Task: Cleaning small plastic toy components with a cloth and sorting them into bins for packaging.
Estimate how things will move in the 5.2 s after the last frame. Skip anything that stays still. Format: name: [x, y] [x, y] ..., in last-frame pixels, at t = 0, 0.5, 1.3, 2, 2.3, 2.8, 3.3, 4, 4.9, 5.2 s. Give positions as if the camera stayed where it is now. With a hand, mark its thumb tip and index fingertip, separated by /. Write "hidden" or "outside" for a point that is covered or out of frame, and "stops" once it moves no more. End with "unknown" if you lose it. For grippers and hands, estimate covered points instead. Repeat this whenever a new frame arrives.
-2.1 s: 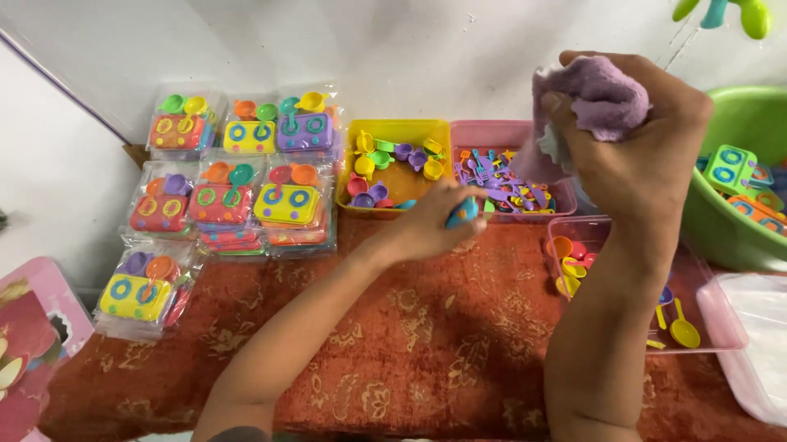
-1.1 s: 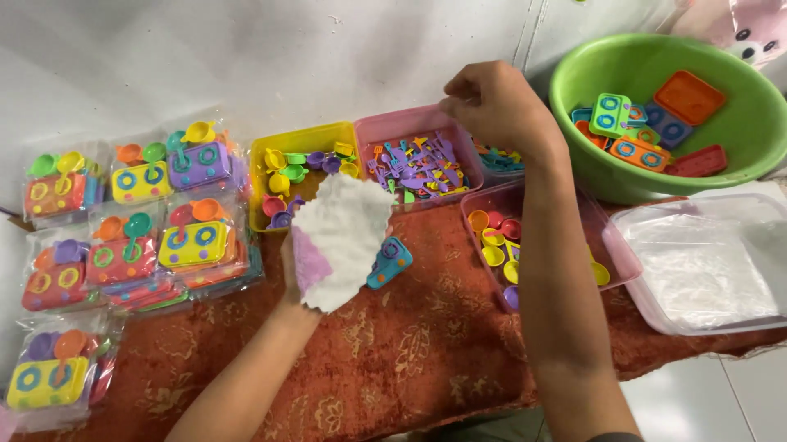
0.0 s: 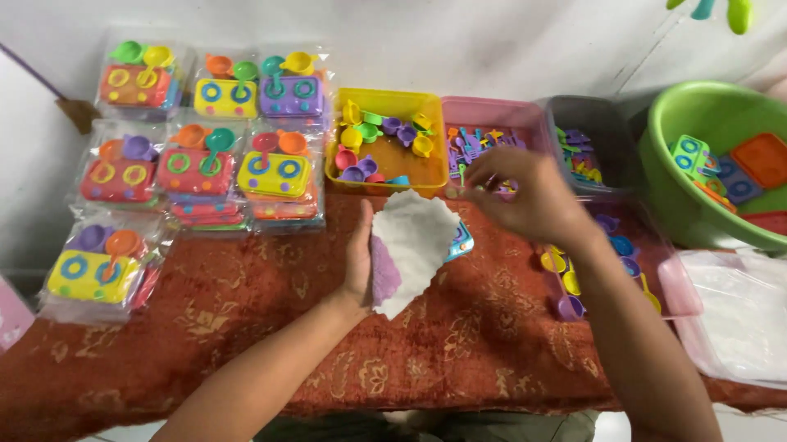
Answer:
small red toy piece: hidden [406, 240] [418, 233] [427, 228] [427, 224] [427, 221] hidden hidden [416, 243] [416, 236]
left hand: [367, 194]/[423, 200] [374, 206]/[421, 214] [398, 219]/[416, 244] [396, 218]/[430, 236] [395, 216]/[432, 233] [400, 216]/[435, 217] [395, 218]/[426, 224] [398, 220]/[427, 221] [401, 219]/[429, 227] [400, 221]/[427, 229]
right hand: [470, 197]/[471, 186] [419, 252]/[405, 251] [428, 256]/[422, 256] [438, 244]/[426, 244] [437, 242]/[425, 241] [434, 234]/[425, 239] [423, 246]/[413, 250] [426, 241]/[417, 242] [422, 240]/[415, 235] [420, 243]/[416, 239]

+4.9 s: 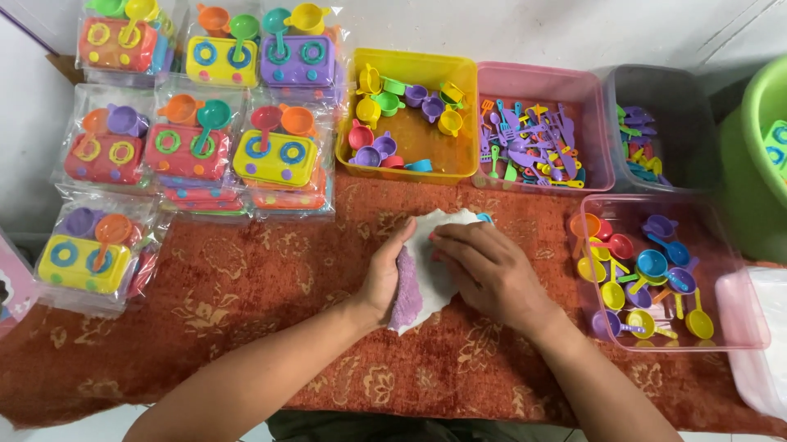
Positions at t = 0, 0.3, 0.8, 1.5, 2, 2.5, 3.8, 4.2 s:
white and purple cloth: [425, 269] [425, 269] [434, 248] [467, 247] [463, 258] [459, 260] [459, 260] [472, 247]
small red toy piece: [434, 254] [434, 245] [444, 243] [464, 248] [460, 247] [460, 246] [448, 226] [438, 214]
left hand: [418, 219]/[450, 228] [417, 221]/[448, 232] [436, 226]/[451, 232] [456, 253]/[468, 238] [453, 244]/[461, 229] [449, 242]/[456, 228] [448, 240]/[453, 225] [438, 233]/[438, 220]
right hand: [441, 250]/[433, 245] [438, 254]/[434, 249] [466, 237]/[481, 219] [469, 241]/[483, 231] [473, 233]/[476, 230] [474, 231]/[478, 230] [464, 237]/[471, 234] [499, 230]/[508, 226]

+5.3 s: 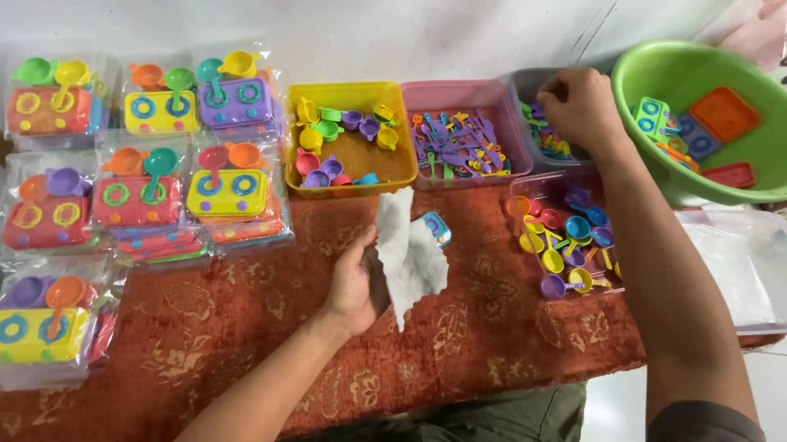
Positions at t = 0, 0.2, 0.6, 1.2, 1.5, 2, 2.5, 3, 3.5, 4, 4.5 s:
white and purple cloth: [407, 255] [400, 255] [393, 244] [393, 239] [392, 246] [401, 243] [400, 246] [386, 245] [394, 241] stops
small yellow toy piece: hidden hidden [535, 106] [549, 106] [550, 111] [556, 111] [405, 225] [386, 222] [397, 220] [398, 229] [393, 230]
left hand: [374, 228]/[408, 221] [354, 215]/[411, 223] [399, 252]/[396, 262] [388, 241]/[399, 241] [373, 245]/[382, 234] [371, 228]/[385, 222] [365, 200]/[374, 208] [365, 203]/[371, 212] [382, 198]/[379, 207] [376, 204]/[369, 214] unknown
right hand: [541, 99]/[541, 99] [540, 114]/[537, 99] [545, 117]/[535, 104] [545, 111]/[544, 110] [547, 115]/[553, 116] [551, 115]/[557, 101] [412, 222]/[406, 200] [396, 232]/[385, 229] [407, 231]/[395, 228] stops

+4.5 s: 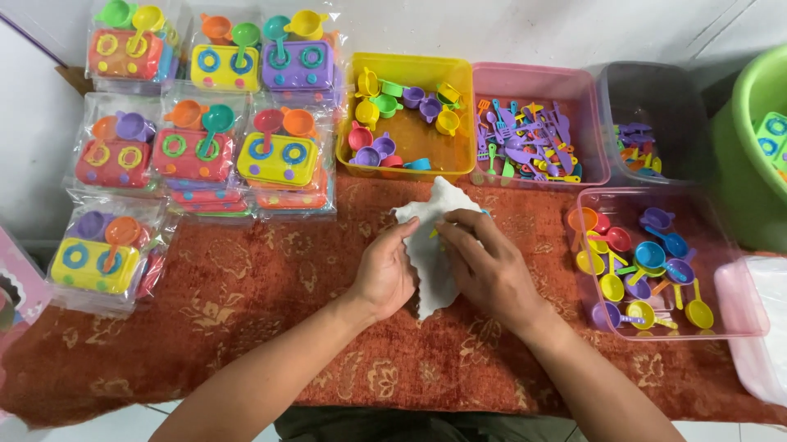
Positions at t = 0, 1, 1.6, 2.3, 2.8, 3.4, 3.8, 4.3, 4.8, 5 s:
small yellow toy piece: [437, 233] [435, 231] [438, 227] [432, 232] [447, 219] [428, 235] [427, 236] [427, 234] [434, 230] [444, 225]
right hand: [449, 234]/[437, 229] [454, 241]/[443, 245] [448, 240]/[437, 241] [441, 247]/[432, 250] [451, 236]/[442, 240] [438, 253]/[429, 256] [435, 253]/[429, 257] [438, 248]/[431, 256] [445, 242]/[435, 249] [449, 238]/[440, 245]

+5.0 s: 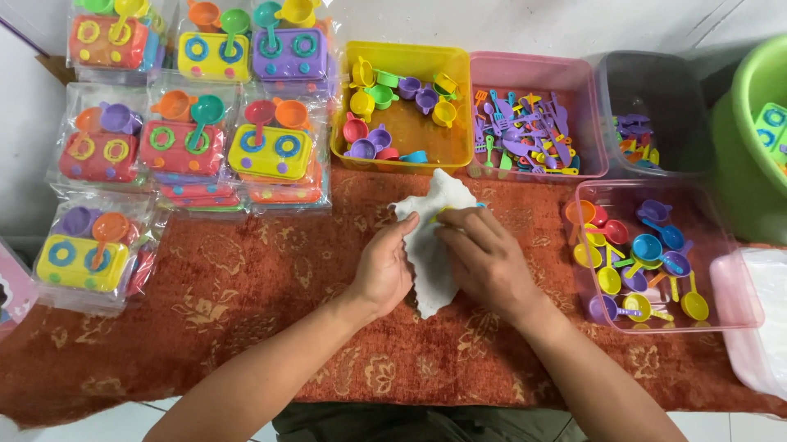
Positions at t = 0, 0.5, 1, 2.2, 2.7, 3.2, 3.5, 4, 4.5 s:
small yellow toy piece: [441, 216] [430, 223] [424, 228] [509, 268] stops
left hand: [421, 206]/[419, 203] [422, 203]/[426, 198] [418, 209]/[422, 202] [400, 179]/[407, 181] [394, 200]/[420, 194] [395, 201]/[421, 195] [395, 175]/[398, 184] [391, 181]/[402, 185] [398, 186]/[413, 184]
right hand: [447, 229]/[438, 237] [435, 241]/[430, 248] [437, 242]/[428, 248] unknown

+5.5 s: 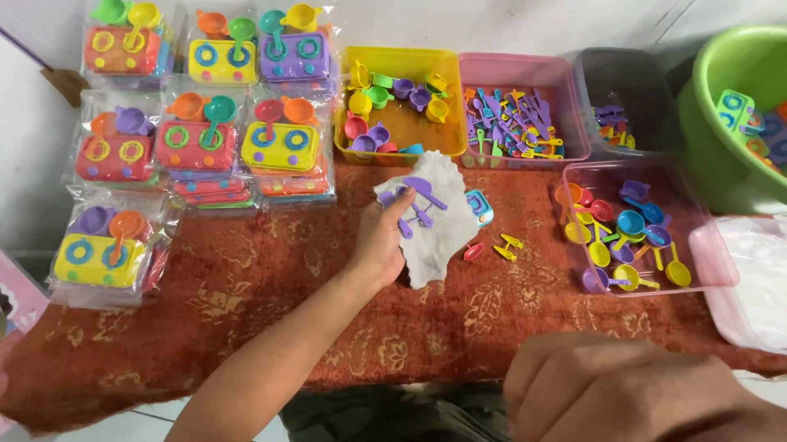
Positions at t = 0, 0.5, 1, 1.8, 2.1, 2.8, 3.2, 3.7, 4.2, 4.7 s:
white and purple cloth: [433, 221] [431, 221] [432, 220] [431, 174] [439, 204] [456, 206] [443, 207] [440, 211] [453, 200] [448, 213]
purple toy cutlery set: [413, 204] [413, 207] [412, 205] [412, 165] [425, 192] [441, 207] [423, 224] [435, 206] [446, 188] hidden
left hand: [413, 190]/[417, 195] [413, 193]/[418, 199] [414, 191]/[414, 198] [419, 145]/[419, 163] [436, 186]/[431, 202] [430, 189]/[436, 171] [454, 195]/[436, 178] [453, 187]/[433, 188] [408, 166]/[442, 177] [446, 198]/[437, 188]
right hand: outside outside outside [468, 196]/[461, 181] [451, 190]/[455, 189] [464, 186]/[469, 188] [452, 198]/[451, 192] [453, 197]/[453, 199] [478, 176]/[478, 184] [456, 197]/[462, 196]

